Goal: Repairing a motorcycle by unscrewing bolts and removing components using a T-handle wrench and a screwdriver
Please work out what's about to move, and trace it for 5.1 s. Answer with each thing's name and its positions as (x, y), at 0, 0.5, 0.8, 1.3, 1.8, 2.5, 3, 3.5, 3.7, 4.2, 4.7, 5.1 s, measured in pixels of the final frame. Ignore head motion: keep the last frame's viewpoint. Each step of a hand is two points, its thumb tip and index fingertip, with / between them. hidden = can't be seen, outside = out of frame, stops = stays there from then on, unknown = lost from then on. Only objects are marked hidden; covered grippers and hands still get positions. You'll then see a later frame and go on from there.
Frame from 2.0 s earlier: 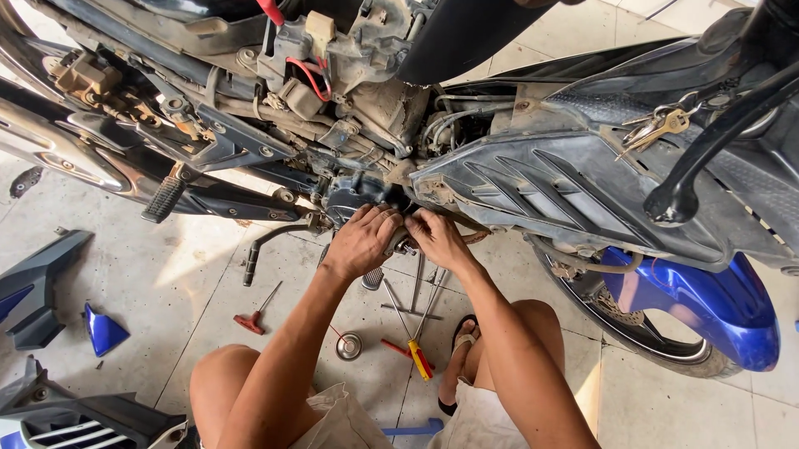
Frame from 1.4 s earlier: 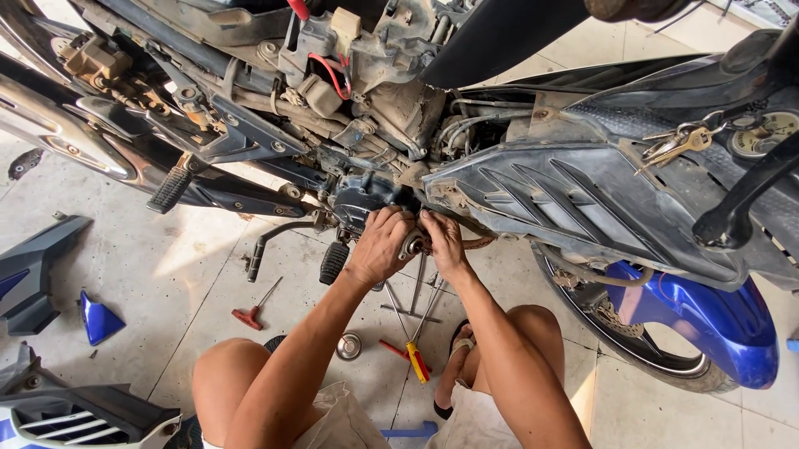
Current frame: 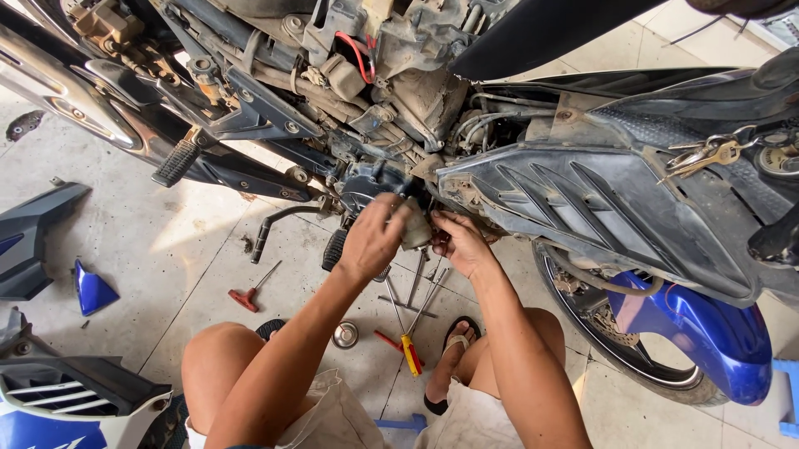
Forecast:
beige cylindrical starter motor: (415, 227) (406, 212) (407, 212) (414, 213) (401, 211) (402, 219) (402, 220) (406, 218) (406, 219) (407, 219) (411, 224) (405, 220)
left hand: (402, 215)/(410, 204) (431, 200)/(411, 208) (430, 205)/(415, 213) (427, 227)/(401, 205) (426, 206)/(411, 207) (418, 201)/(409, 211) (425, 211)/(411, 213) (431, 218)/(415, 207) (429, 221)/(412, 205) (427, 225)/(411, 203) (432, 237)/(415, 206) (427, 208)/(414, 209)
right hand: (432, 212)/(430, 216) (426, 216)/(426, 222) (428, 217)/(427, 220) (419, 218)/(420, 221) (429, 203)/(429, 214) (427, 202)/(429, 220) (433, 214)/(428, 233) (436, 222)/(437, 243) (435, 223)/(432, 239) (423, 226)/(421, 221) (425, 229)/(422, 217) (437, 223)/(428, 226)

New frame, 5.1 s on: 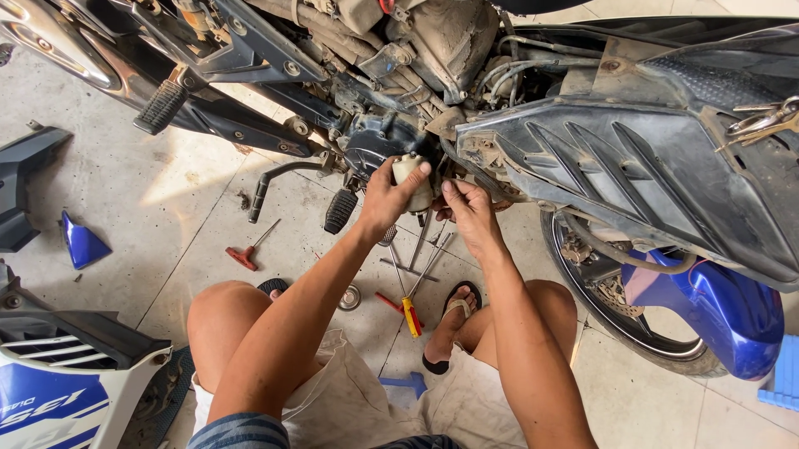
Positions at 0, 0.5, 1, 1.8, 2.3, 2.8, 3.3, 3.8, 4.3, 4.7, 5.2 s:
left hand: (438, 168)/(422, 169) (420, 150)/(420, 174) (430, 157)/(420, 178) (440, 175)/(425, 172) (436, 188)/(419, 173) (450, 198)/(425, 172) (442, 182)/(429, 183) (442, 188)/(424, 180) (443, 196)/(424, 179) stops
right hand: (446, 185)/(436, 188) (447, 190)/(446, 181) (432, 198)/(433, 197) (449, 182)/(444, 196) (449, 179)/(444, 190) (448, 183)/(442, 186) (448, 164)/(444, 173) (441, 198)/(444, 186) (444, 200)/(442, 191) (438, 204)/(435, 193) (456, 226)/(451, 221)

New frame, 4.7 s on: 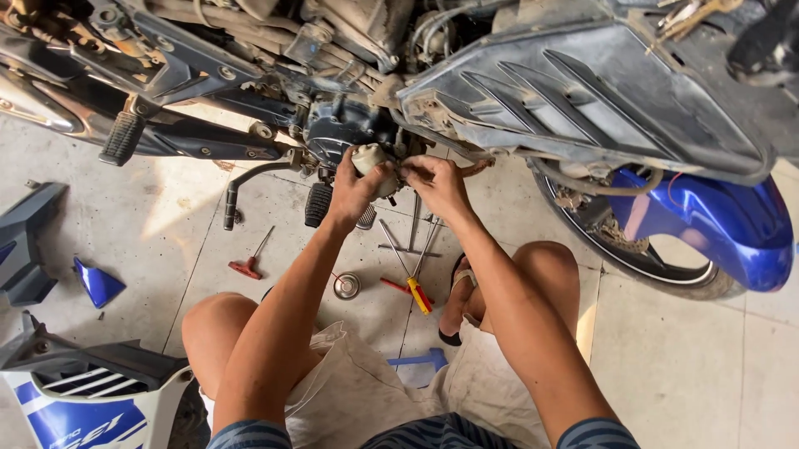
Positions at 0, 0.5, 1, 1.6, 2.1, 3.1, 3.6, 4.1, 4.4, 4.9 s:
yellow and red screwdriver: (412, 281) (412, 281) (413, 279) (471, 291) (490, 267) (484, 254) (483, 253) (485, 241) (486, 239) (492, 237)
left hand: (399, 167)/(381, 153) (399, 164)/(380, 154) (381, 162)/(378, 151) (385, 161)/(386, 152) (400, 175)/(391, 152) (398, 182)/(391, 153) (398, 182)/(391, 155) (395, 178)/(385, 155) (391, 180)/(382, 157) (393, 187)/(383, 159)
right hand: (407, 174)/(402, 164) (429, 192)/(424, 188) (417, 299)/(416, 299) (486, 335)/(493, 295) (495, 296)/(496, 263) (497, 270)/(495, 257) (476, 283)/(486, 273) (489, 278)/(490, 277) (493, 275)/(495, 274) (501, 275)/(503, 274)

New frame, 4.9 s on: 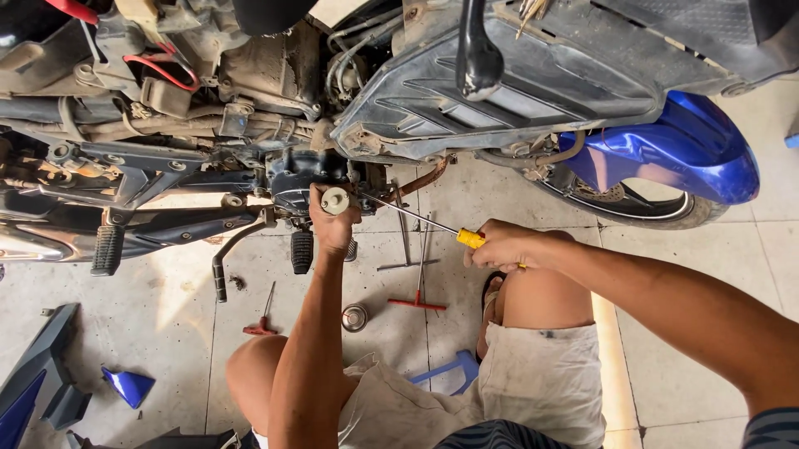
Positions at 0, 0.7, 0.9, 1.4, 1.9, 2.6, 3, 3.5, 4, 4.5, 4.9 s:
left hand: (358, 217)/(340, 195) (357, 214)/(340, 193) (357, 216)/(340, 193) (366, 204)/(346, 184) (351, 216)/(336, 196) (362, 209)/(347, 188) (363, 207)/(349, 186) (369, 206)/(353, 184) (366, 207)/(350, 185) stops
right hand: (480, 267)/(483, 265) (481, 249)/(486, 247) (483, 249)/(487, 247) (483, 250)/(490, 246) (493, 207)/(473, 242) (445, 220)/(441, 226) (443, 229)/(436, 230) stops

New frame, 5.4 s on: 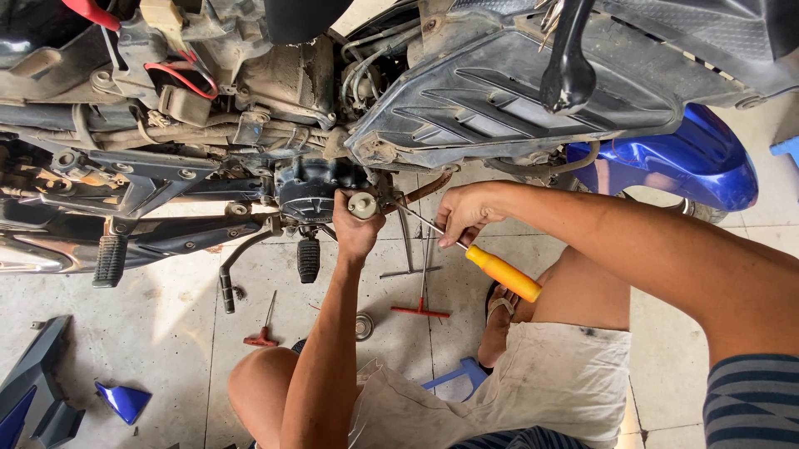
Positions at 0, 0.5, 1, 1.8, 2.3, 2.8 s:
beige cylindrical starter motor: (362, 206) (367, 213) (360, 229) (367, 266) (364, 255) (284, 296)
yellow and red screwdriver: (469, 251) (379, 296) (145, 313) stops
left hand: (381, 215)/(363, 197) (386, 220)/(371, 200) (378, 247)/(365, 221) (373, 277)/(354, 248) (363, 242)/(359, 233) (290, 275)/(276, 271)
right hand: (445, 248)/(443, 236) (382, 255)/(386, 264) (423, 271)/(428, 273) (392, 285)/(393, 271) (415, 286)/(416, 272) (394, 293)/(391, 289)

